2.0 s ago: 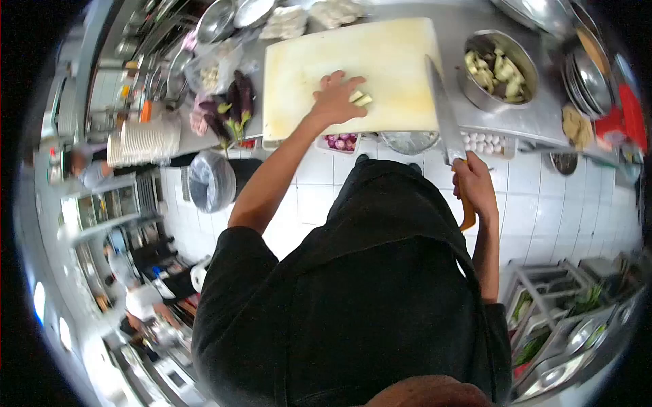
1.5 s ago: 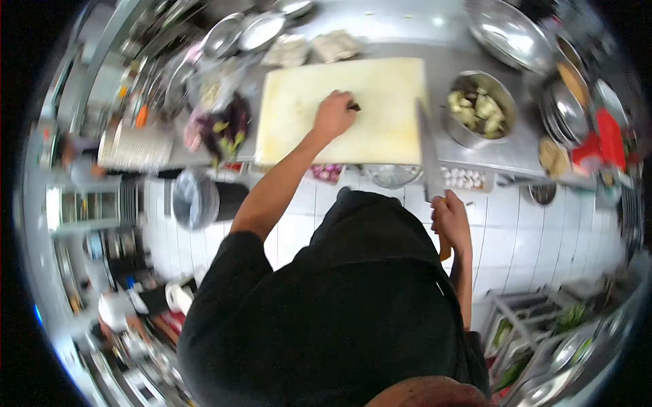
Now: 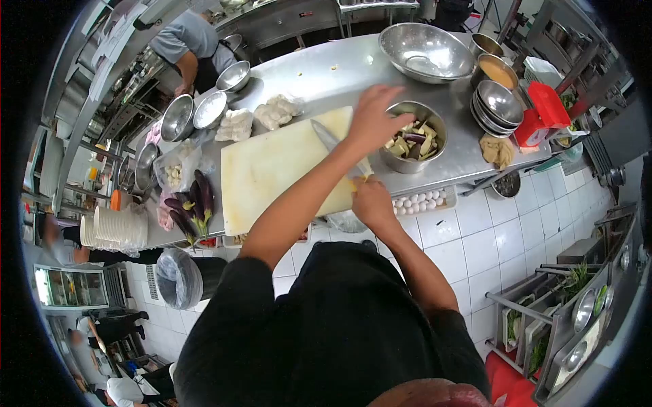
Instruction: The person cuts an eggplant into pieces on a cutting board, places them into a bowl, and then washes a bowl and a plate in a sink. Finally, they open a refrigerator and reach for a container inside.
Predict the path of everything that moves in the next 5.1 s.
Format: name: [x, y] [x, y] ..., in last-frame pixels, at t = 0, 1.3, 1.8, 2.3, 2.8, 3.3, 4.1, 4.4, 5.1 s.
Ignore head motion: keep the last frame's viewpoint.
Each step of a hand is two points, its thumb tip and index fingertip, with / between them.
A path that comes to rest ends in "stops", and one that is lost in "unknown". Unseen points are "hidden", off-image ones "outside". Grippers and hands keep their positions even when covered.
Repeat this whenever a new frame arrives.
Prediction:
large steel mixing bowl: [426, 53] [517, 153] [559, 312] [610, 294] [634, 226] [642, 218] [643, 237] [644, 242] hidden
left hand: [409, 119]/[400, 90] [283, 261]/[284, 263] [445, 247]/[443, 239] [473, 230]/[465, 226] [575, 189]/[571, 189] [567, 175]/[563, 172] [630, 178]/[628, 176] unknown
right hand: [357, 196]/[358, 187] [545, 227]/[544, 228] [541, 344]/[543, 340] [589, 313]/[586, 312] [622, 258]/[620, 259] [634, 243]/[633, 244] [636, 252]/[635, 253] [638, 256]/[636, 255] unknown

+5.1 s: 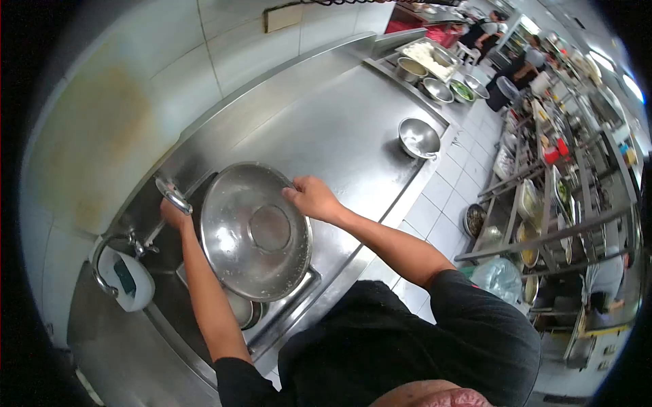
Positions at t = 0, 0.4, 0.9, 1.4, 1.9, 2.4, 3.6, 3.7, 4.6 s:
large steel mixing bowl: [256, 232] [241, 263] [220, 286] [249, 241] [198, 269] [214, 284] [246, 241] [245, 236] [284, 182]
chrome faucet handle: [169, 207] hidden hidden hidden hidden hidden [181, 195] stops
left hand: [167, 184]/[170, 191] [198, 271]/[203, 268] [196, 331]/[193, 336] [250, 285]/[248, 280] [206, 316]/[196, 311] [218, 327]/[211, 321] [263, 275]/[256, 268] [259, 270]/[256, 264] [209, 172]/[217, 171]
right hand: [284, 189]/[297, 196] [251, 207]/[263, 209] [222, 229]/[219, 220] [230, 187]/[227, 179] [220, 237]/[206, 220] [245, 248]/[234, 237] [255, 221]/[257, 210] [249, 224]/[250, 214] [337, 182]/[351, 170]

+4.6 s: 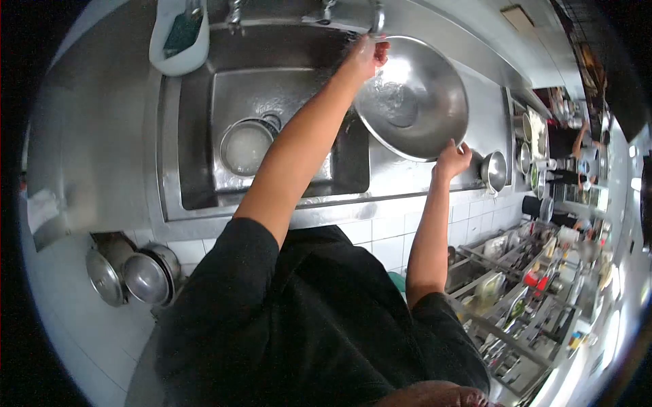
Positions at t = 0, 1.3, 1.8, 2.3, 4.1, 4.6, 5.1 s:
large steel mixing bowl: [412, 99] [357, 96] [317, 115] [168, 164] hidden hidden hidden
left hand: [377, 30]/[383, 37] [293, 88]/[288, 70] [252, 120]/[249, 103] [152, 174]/[139, 156] [228, 255]/[229, 256] [342, 230]/[335, 229] [458, 224]/[454, 222]
right hand: [450, 142]/[464, 146] [378, 135]/[388, 122] [266, 115]/[267, 89] [314, 47]/[317, 35] [378, 300]/[378, 302] [405, 323]/[402, 323] [422, 311]/[420, 312]

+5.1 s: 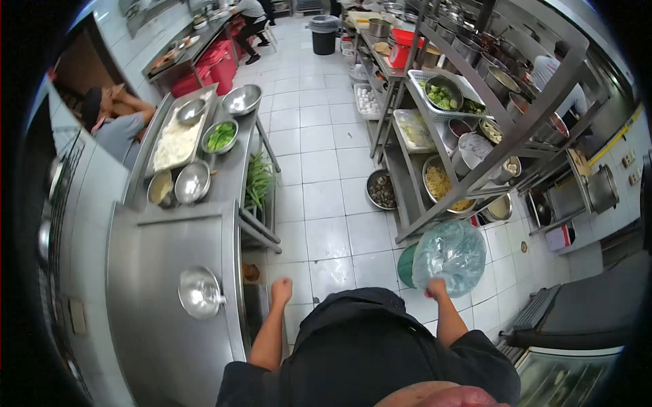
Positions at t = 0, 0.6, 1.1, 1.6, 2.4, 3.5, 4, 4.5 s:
flour-dusted steel plate: hidden hidden [395, 12] [395, 12] [395, 12] [397, 15] [415, 20] [399, 8]
left hand: [289, 281]/[288, 282] [287, 202]/[286, 205] [297, 101]/[296, 105] [290, 73]/[286, 76] [272, 57]/[273, 58] [304, 32]/[303, 33] stops
right hand: [424, 288]/[425, 290] [398, 201]/[400, 203] [365, 106]/[365, 107] [354, 87]/[354, 88] [346, 10]/[346, 10] [405, 17]/[406, 19] [419, 24]/[421, 27] [406, 10]/[408, 12]

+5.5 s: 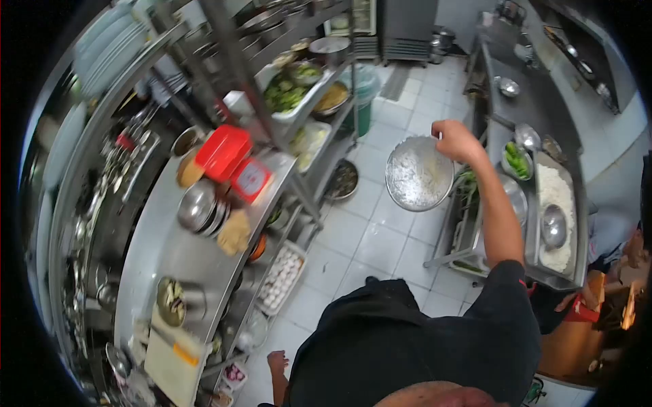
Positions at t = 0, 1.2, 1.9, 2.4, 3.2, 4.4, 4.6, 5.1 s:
flour-dusted steel plate: [420, 173] [529, 112] [530, 96] [513, 101] [500, 68] stops
small steel bowl: [507, 88] [507, 88] [507, 88] [502, 91] [498, 69] [488, 72] stops
clear plastic scrap: hidden [496, 64] [500, 72] [493, 38] [439, 22] hidden hidden hidden
left hand: [284, 351]/[284, 353] [416, 82]/[413, 84] [497, 78]/[498, 75] [490, 43]/[490, 43] [432, 26]/[432, 26] [503, 46]/[504, 49] [471, 16]/[470, 15] outside
right hand: [439, 142]/[435, 137] [542, 105]/[545, 105] [537, 89]/[539, 91] [514, 93]/[516, 95] [505, 60]/[505, 62] [511, 73]/[511, 75] [512, 74]/[512, 77] [518, 69]/[518, 72]

